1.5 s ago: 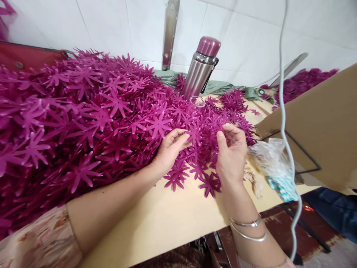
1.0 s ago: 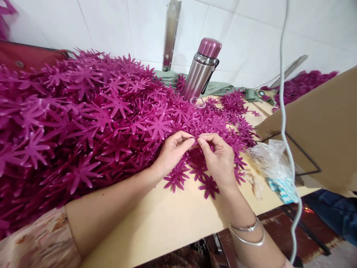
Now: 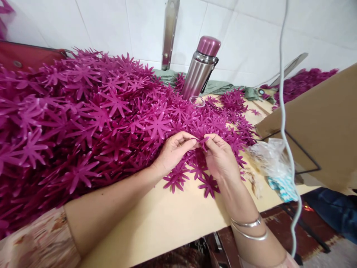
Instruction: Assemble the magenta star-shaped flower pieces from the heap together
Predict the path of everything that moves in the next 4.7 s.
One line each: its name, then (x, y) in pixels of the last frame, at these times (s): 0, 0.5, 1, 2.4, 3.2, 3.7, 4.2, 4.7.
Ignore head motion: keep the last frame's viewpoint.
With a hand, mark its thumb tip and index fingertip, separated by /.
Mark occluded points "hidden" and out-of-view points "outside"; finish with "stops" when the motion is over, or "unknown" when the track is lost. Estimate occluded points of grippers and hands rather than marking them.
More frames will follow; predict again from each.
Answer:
magenta star-shaped flower piece: (200, 140) (196, 136) (192, 135) hidden hidden hidden hidden hidden
magenta star-shaped flower piece: hidden (210, 138) (210, 134) (210, 132) (194, 129) (197, 136) stops
left hand: (199, 141)/(196, 141) (192, 135)/(187, 138) (188, 132)/(183, 135) (190, 135)/(190, 122) (192, 134)/(186, 122) (197, 138)/(196, 137) stops
right hand: (205, 135)/(206, 140) (232, 126)/(213, 132) (210, 133)/(216, 133) (212, 132)/(216, 133) (209, 134)/(209, 126) (200, 137)/(200, 136) (201, 138)/(198, 140) (201, 138)/(197, 140)

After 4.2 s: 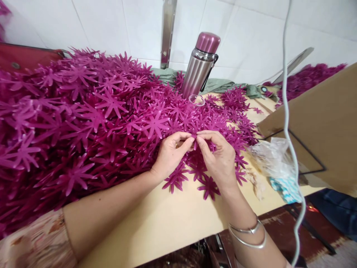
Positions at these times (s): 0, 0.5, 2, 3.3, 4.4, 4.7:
left hand: (195, 140)/(194, 139) (194, 140)/(194, 140) (193, 140)/(193, 142) (193, 140)/(193, 142) (195, 139)/(196, 135) (192, 138)/(191, 132)
right hand: (200, 138)/(197, 140) (200, 138)/(196, 140) (196, 141)/(193, 140) (197, 141)/(193, 139) (198, 140)/(193, 137) (202, 136)/(209, 123)

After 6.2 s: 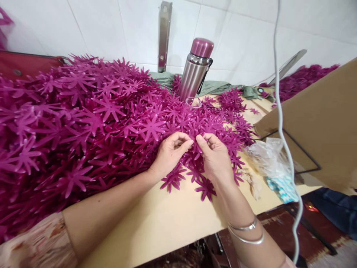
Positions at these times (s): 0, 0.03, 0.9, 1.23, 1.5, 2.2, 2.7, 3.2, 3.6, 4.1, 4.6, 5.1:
magenta star-shaped flower piece: (195, 139) (195, 139) (190, 135) (189, 133) (190, 137) (212, 129) (211, 129) hidden hidden hidden hidden hidden
magenta star-shaped flower piece: hidden hidden hidden hidden hidden hidden hidden (196, 140) (193, 138) (193, 138) (195, 137) (186, 137)
left hand: (193, 141)/(190, 141) (192, 140)/(189, 141) (185, 134)/(181, 133) (181, 133)/(177, 132) (185, 134)/(181, 134) (182, 132)/(174, 126) (199, 149)/(196, 146) (192, 143)/(193, 144) (187, 139)/(190, 136) (192, 145)/(186, 134) (193, 143)/(188, 136) (187, 133)/(189, 132)
right hand: (197, 136)/(199, 140) (198, 136)/(200, 139) (196, 137)/(196, 134) (206, 133)/(203, 133) (196, 137)/(198, 139) (214, 132)/(216, 134) (209, 132)/(212, 133) (208, 133)/(208, 128) (222, 132)/(223, 127) (196, 139)/(196, 137) (200, 136)/(203, 142) (180, 150)/(186, 142)

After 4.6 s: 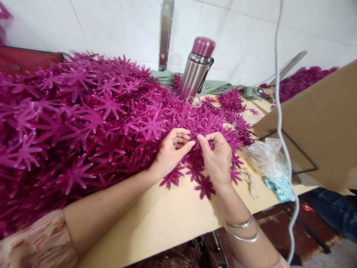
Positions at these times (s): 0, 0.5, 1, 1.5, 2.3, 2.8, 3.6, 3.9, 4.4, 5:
magenta star-shaped flower piece: (195, 136) (186, 136) (192, 137) (188, 133) (194, 136) (195, 136) (193, 137) (192, 137) stops
magenta star-shaped flower piece: hidden hidden hidden hidden hidden hidden (210, 129) (209, 132) (215, 135) hidden
left hand: (193, 142)/(188, 135) (188, 132)/(189, 131) (191, 135)/(194, 130) (189, 136)/(183, 127) (194, 139)/(190, 137) (197, 143)/(192, 139) (192, 137)/(187, 138) (191, 137)/(186, 137) (190, 135)/(185, 136) (193, 138)/(190, 139)
right hand: (200, 135)/(203, 141) (180, 148)/(186, 140) (196, 139)/(195, 138) (187, 142)/(191, 139) (192, 140)/(199, 129) (196, 138)/(198, 137) (212, 132)/(212, 133) (211, 132)/(214, 133) (228, 131)/(232, 124) (194, 138)/(194, 139)

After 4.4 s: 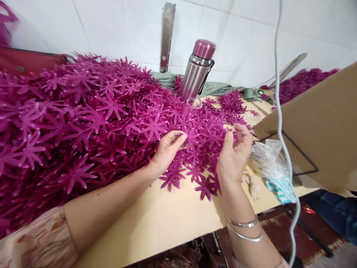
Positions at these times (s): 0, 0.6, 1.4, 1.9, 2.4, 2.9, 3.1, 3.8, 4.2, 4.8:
magenta star-shaped flower piece: hidden hidden hidden hidden (213, 135) (209, 136) (207, 137) (208, 140) (200, 137) (199, 139)
left hand: (190, 136)/(185, 136) (193, 139)/(190, 140) (194, 140)/(189, 141) (193, 139)/(188, 141) (186, 134)/(180, 137) (189, 136)/(183, 134) (190, 139)/(184, 136) (188, 136)/(188, 129) (194, 143)/(192, 130) (194, 140)/(194, 139)
right hand: (227, 132)/(232, 125) (194, 139)/(194, 140) (194, 140)/(192, 139) (198, 138)/(196, 138) (218, 133)/(222, 137) (210, 133)/(215, 130) (208, 132)/(214, 131) (214, 130)/(213, 134) (200, 137)/(210, 133) (201, 136)/(207, 135)

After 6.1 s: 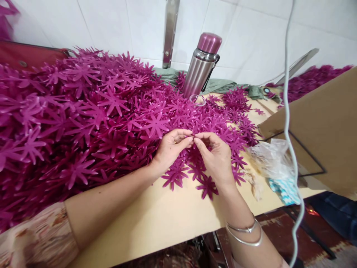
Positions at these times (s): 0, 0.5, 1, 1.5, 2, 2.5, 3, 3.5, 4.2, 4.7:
magenta star-shaped flower piece: (194, 136) (195, 134) (195, 134) (197, 135) (192, 136) (209, 132) (212, 131) (194, 135) stops
left hand: (196, 139)/(192, 133) (194, 136)/(192, 132) (194, 137)/(193, 129) (194, 136)/(195, 133) (190, 132)/(188, 135) (187, 130)/(183, 130) (189, 133)/(186, 127) (192, 136)/(191, 134) (192, 136)/(192, 135) (193, 135)/(193, 137)
right hand: (196, 138)/(195, 137) (194, 139)/(197, 129) (196, 138)/(199, 137) (197, 136)/(200, 138) (197, 138)/(204, 141) (209, 132)/(217, 132) (214, 128)/(214, 137) (193, 139)/(198, 143) (197, 136)/(202, 130) (202, 135)/(205, 132)

